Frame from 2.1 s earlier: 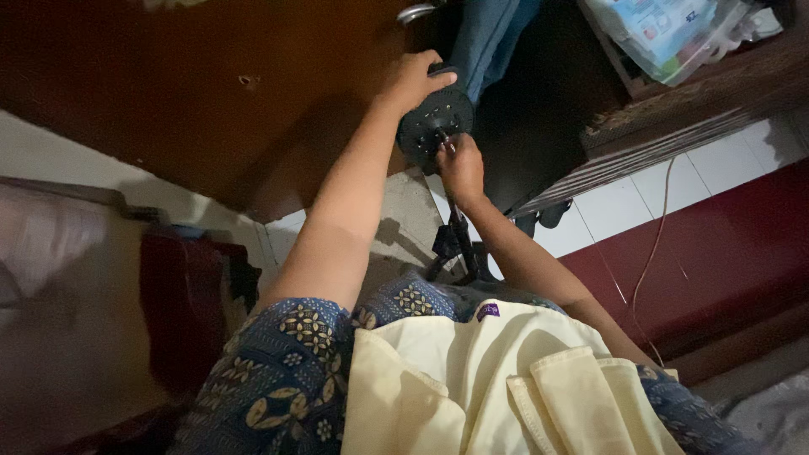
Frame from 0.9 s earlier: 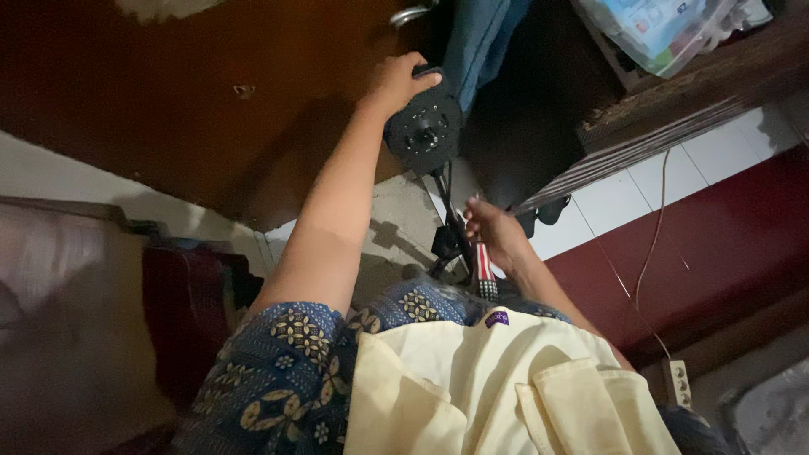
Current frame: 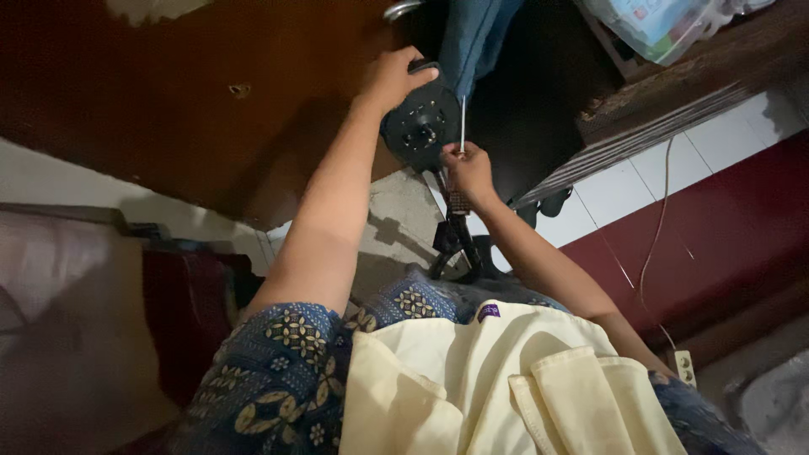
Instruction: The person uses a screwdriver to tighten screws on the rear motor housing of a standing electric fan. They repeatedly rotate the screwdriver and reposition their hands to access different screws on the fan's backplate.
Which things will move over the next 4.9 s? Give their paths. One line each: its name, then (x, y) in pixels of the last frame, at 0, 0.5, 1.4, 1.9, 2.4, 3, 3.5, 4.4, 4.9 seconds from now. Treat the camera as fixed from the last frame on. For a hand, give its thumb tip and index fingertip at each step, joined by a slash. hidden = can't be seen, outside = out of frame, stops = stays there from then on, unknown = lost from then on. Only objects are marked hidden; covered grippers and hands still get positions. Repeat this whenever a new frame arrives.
screwdriver with red-and-white striped handle: (461, 157) (449, 144) (444, 146) (435, 149) (437, 151) (437, 149) (458, 189) stops
right hand: (444, 152)/(446, 154) (431, 141)/(437, 148) (429, 145)/(439, 145) (416, 149)/(421, 151) (414, 146)/(421, 153) (414, 145)/(420, 152) (459, 169)/(457, 172) (453, 208)/(460, 185) (451, 209)/(457, 185)

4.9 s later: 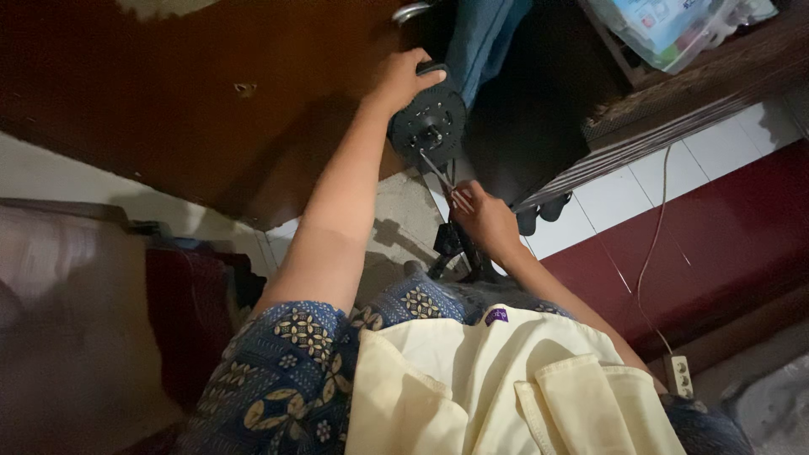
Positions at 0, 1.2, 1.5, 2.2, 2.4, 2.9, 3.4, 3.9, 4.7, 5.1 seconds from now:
screwdriver with red-and-white striped handle: (458, 196) (464, 189) (465, 190) (466, 189) (466, 189) (463, 190) (455, 187) (451, 186) (489, 191) (510, 233)
right hand: (454, 213)/(461, 189) (467, 199)/(461, 189) (471, 194)/(459, 188) (474, 189)/(461, 189) (472, 191)/(460, 190) (469, 194)/(457, 191) (454, 199)/(451, 184) (442, 183)/(429, 154) (474, 180)/(468, 178) (495, 223)/(490, 223)

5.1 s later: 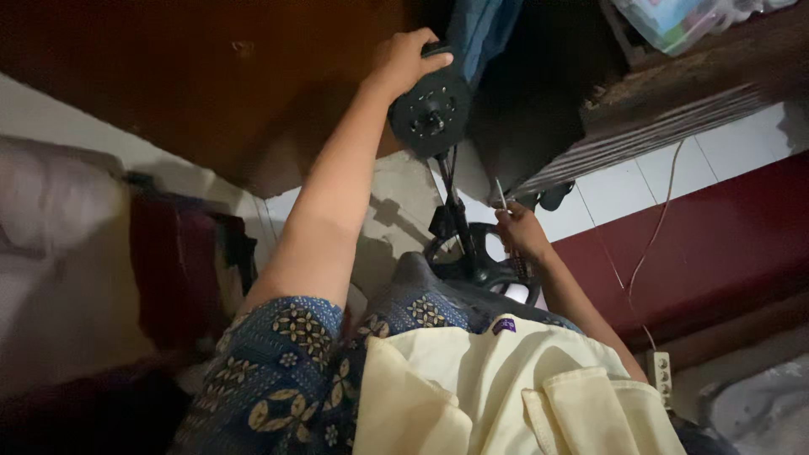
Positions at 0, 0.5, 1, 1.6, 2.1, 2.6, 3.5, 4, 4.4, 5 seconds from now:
screwdriver with red-and-white striped handle: (511, 222) (491, 225) (469, 250) (486, 264) (477, 243) (471, 223) (478, 219) (497, 209) (538, 212) (547, 197)
black standing fan without blades: (430, 110) (456, 146) (538, 233) (569, 286) stops
left hand: (449, 60)/(436, 40) (485, 93)/(473, 73) (598, 211)/(583, 173) (495, 260)/(489, 230) (422, 284)/(415, 275) (405, 229)/(398, 199) (399, 224)/(388, 195) (425, 220)/(414, 191) (443, 232)/(435, 202) (457, 219)/(454, 192)
right hand: (497, 210)/(491, 210) (479, 219)/(476, 215) (477, 252)/(479, 246) (470, 259)/(467, 255) (469, 239)/(471, 230) (458, 221)/(463, 213) (469, 225)/(475, 200) (487, 225)/(493, 200) (528, 224)/(538, 210) (533, 204)/(541, 199)

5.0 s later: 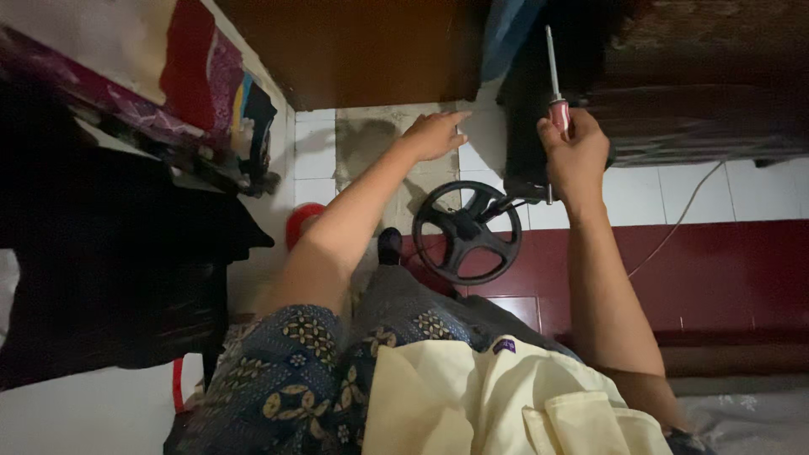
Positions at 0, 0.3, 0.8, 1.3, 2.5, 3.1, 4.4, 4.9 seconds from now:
screwdriver with red-and-white striped handle: (559, 114) (553, 111) (548, 112) (550, 116) (590, 128) (616, 128) (582, 183) (616, 193)
black standing fan without blades: (546, 152) (546, 152) (546, 152) (546, 152) (531, 179) (562, 178) (570, 147) (598, 154)
left hand: (463, 140)/(467, 113) (504, 115)/(508, 88) (526, 134)/(537, 107) (524, 144)/(535, 117) (531, 193)/(518, 135) (562, 179)/(573, 131) (560, 144)/(576, 97) (580, 166)/(598, 118)
right hand: (542, 118)/(552, 117) (539, 116)/(544, 121) (533, 116)/(541, 123) (535, 122)/(540, 124) (574, 131)/(575, 130) (600, 128)/(598, 128) (563, 184)/(566, 184) (599, 187)/(605, 183)

